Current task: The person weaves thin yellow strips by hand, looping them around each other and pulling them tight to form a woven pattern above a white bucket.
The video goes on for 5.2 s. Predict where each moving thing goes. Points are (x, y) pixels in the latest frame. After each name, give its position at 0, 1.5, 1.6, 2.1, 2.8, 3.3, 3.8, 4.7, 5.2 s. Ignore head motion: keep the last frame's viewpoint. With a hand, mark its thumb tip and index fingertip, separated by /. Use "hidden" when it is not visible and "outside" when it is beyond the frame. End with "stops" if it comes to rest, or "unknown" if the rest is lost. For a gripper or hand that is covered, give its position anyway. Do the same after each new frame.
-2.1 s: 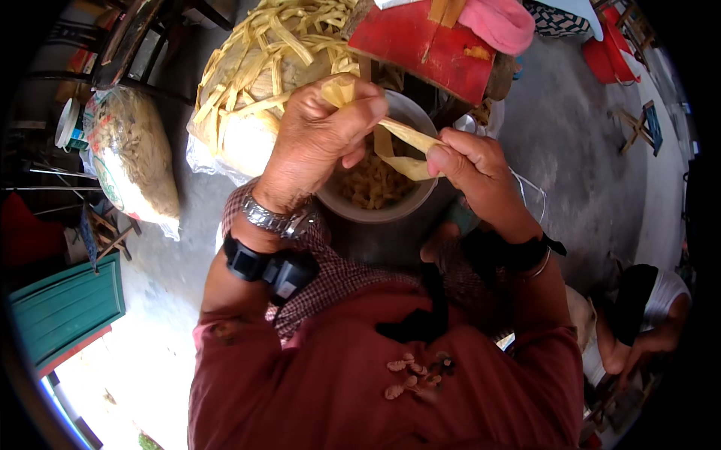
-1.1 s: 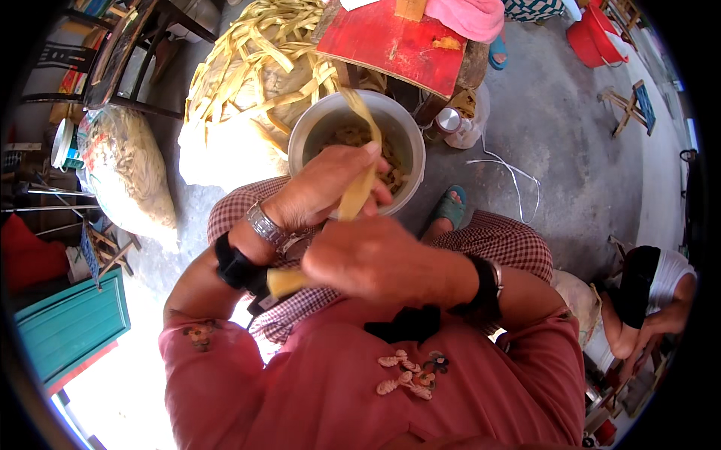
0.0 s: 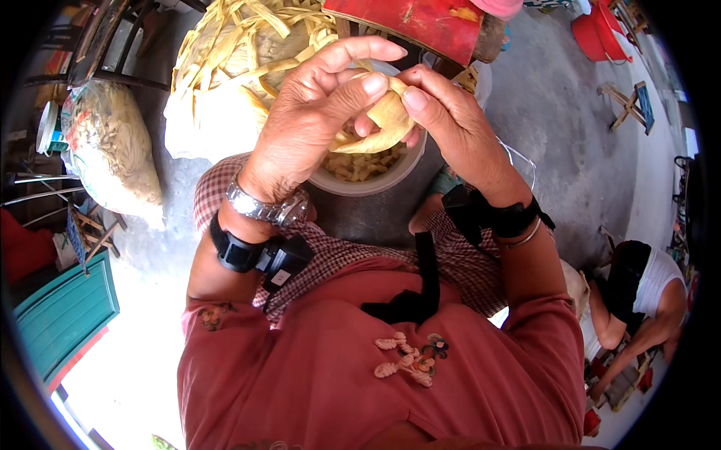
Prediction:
long yellow strip: (385, 118) (381, 105) (391, 108) (401, 101) (409, 91) (417, 83) outside (371, 109) (393, 118)
left hand: (383, 83)/(399, 73) (341, 41)/(395, 69) (341, 42)/(397, 70) (394, 70)/(395, 72) (399, 75)/(394, 59) (382, 47)/(385, 40) outside (389, 105)/(373, 130) (398, 112)/(386, 95)
right hand: (404, 91)/(388, 96) (404, 119)/(396, 134) (409, 116)/(407, 137) (411, 111)/(412, 124) (416, 112)/(413, 123) (443, 100)/(443, 122) (481, 4)/(481, 26) (392, 143)/(378, 145) (402, 92)/(395, 111)

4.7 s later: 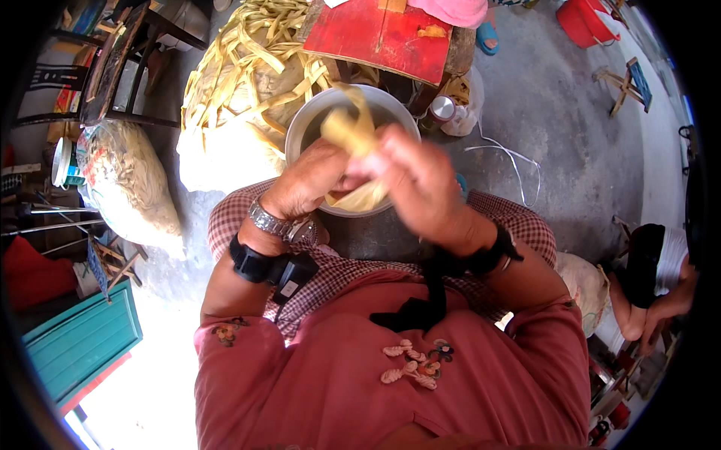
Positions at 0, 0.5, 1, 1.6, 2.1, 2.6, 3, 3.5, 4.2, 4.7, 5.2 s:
long yellow strip: (354, 137) (375, 143) (382, 135) (384, 157) (368, 130) (377, 114) (386, 115) (392, 102) (384, 108) (377, 138) (389, 151)
left hand: (372, 131)/(362, 154) (377, 137)/(365, 124) (376, 138)/(394, 99) (374, 107)/(413, 130) (327, 89)/(368, 112) (324, 68)/(367, 79) (376, 90)/(381, 92) (355, 72)/(362, 69) (344, 106)/(326, 123) (387, 143)/(388, 149) (375, 142)/(377, 129)
right hand: (369, 167)/(360, 170) (381, 118)/(378, 135) (403, 119)/(392, 122) (448, 99)/(431, 121) (406, 138)/(398, 135) (415, 131)/(415, 146) (407, 129)/(405, 146) (429, 114)/(435, 134) (399, 129)/(409, 129) (377, 163)/(381, 160) (387, 125)/(385, 145)

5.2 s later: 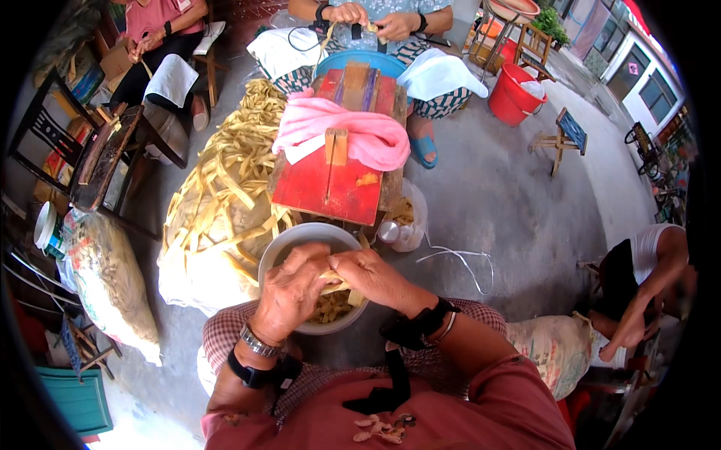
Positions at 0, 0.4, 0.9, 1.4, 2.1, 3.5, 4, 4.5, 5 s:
long yellow strip: (338, 281) (326, 284) (334, 288) (335, 253) (326, 232) (343, 325) (326, 321) (348, 362) (359, 358)
left hand: (327, 276)/(327, 266) (328, 282)/(332, 250) (317, 263)/(347, 258) (288, 232)/(319, 233) (290, 217)/(297, 210) (312, 310)/(320, 315) (327, 338)/(321, 334) (351, 364)/(352, 331) (352, 345)/(368, 330)
right hand: (334, 263)/(335, 277) (337, 272)/(330, 273) (348, 256)/(347, 242) (367, 253)/(377, 254) (357, 235)/(366, 246) (362, 319)/(346, 326) (331, 316)/(335, 331) (360, 344)/(347, 337) (376, 326)/(365, 309)

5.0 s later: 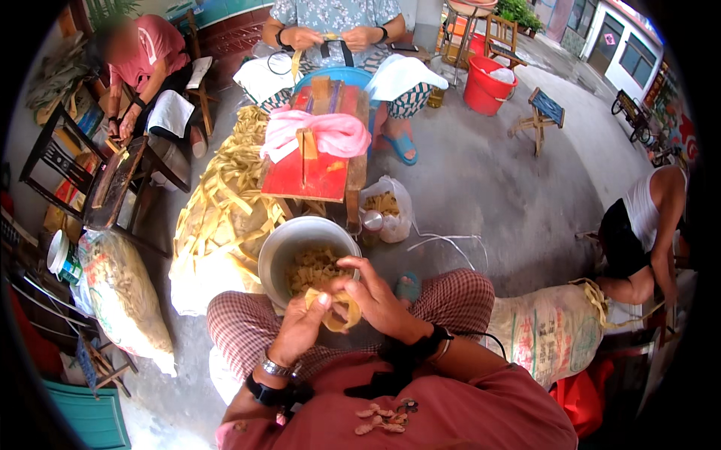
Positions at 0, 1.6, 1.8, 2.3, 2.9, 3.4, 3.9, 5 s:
long yellow strip: (339, 310) (317, 252) (312, 219) (324, 170) (277, 311) (321, 255) (322, 269) (325, 304)
left hand: (329, 295)/(346, 285) (286, 239)/(288, 238) (283, 208)/(286, 209) (287, 164)/(280, 167) (308, 264)/(326, 260) (299, 273)/(307, 286) (313, 285)/(320, 289) (319, 308)/(325, 279)
right hand: (351, 279)/(340, 266) (347, 259)/(356, 271) (343, 222)/(352, 231) (332, 169)/(343, 173) (296, 312)/(298, 305) (330, 278)/(328, 281) (324, 269)/(322, 269) (333, 295)/(330, 290)

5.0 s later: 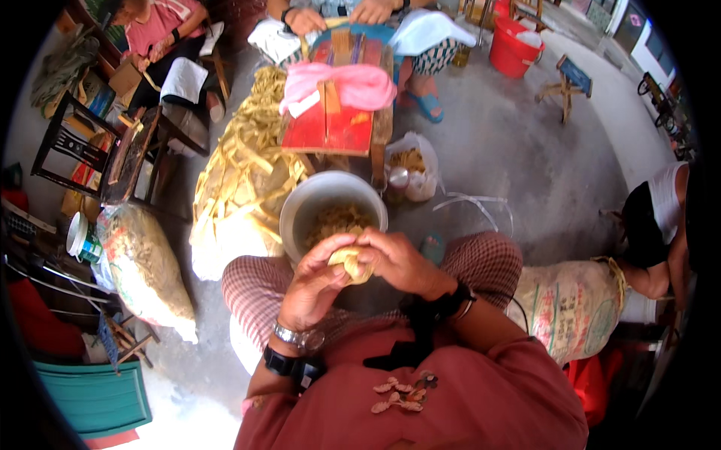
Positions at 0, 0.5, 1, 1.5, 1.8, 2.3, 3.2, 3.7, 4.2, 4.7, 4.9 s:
long yellow strip: (350, 263) (360, 252) (375, 261) (367, 260) (380, 236) (371, 241) (363, 248) (359, 289) (357, 253) (367, 228) (357, 224)
left hand: (344, 268)/(351, 236) (374, 255)/(372, 219) (359, 238)/(390, 242) (358, 227)/(392, 236) (315, 213)/(350, 217) (342, 223)/(355, 229) (278, 268)/(338, 254) (336, 251)/(380, 261) (357, 268)/(377, 250) (363, 229)/(373, 227) (355, 219)/(354, 232)
right hand: (359, 254)/(356, 248) (373, 238)/(367, 234) (390, 235)/(378, 214) (408, 224)/(391, 220) (426, 222)/(419, 225) (398, 245)/(401, 238) (411, 242)/(417, 230) (381, 286)/(378, 268) (375, 253)/(358, 242) (375, 249)/(373, 241) (365, 254)/(366, 245)

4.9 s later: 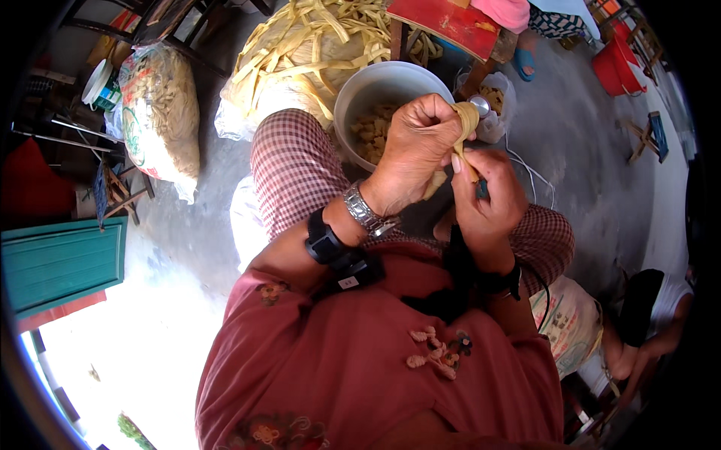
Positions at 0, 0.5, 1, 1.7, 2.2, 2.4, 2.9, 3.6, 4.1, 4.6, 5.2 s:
long yellow strip: (464, 124) (451, 123) (445, 130) (474, 147) (452, 141) (462, 153) (460, 160) (468, 168) (493, 165) (472, 165) (472, 24)
left hand: (463, 118)/(456, 131) (457, 118)/(459, 123) (442, 143)/(450, 131) (461, 161)/(469, 137) (445, 147)/(456, 132) (457, 152)/(467, 149) (445, 170)/(463, 142) (453, 180)/(470, 135) (453, 179)/(467, 138) (447, 169)/(455, 163) (446, 13)/(451, 15)
right hand: (455, 162)/(466, 152) (449, 154)/(454, 141) (457, 149)/(457, 138) (474, 145)/(480, 133) (474, 154)/(469, 142) (478, 142)/(462, 142) (492, 142)/(477, 148) (493, 147)/(457, 147) (458, 162)/(453, 166) (488, 153)/(482, 154) (497, 28)/(489, 32)

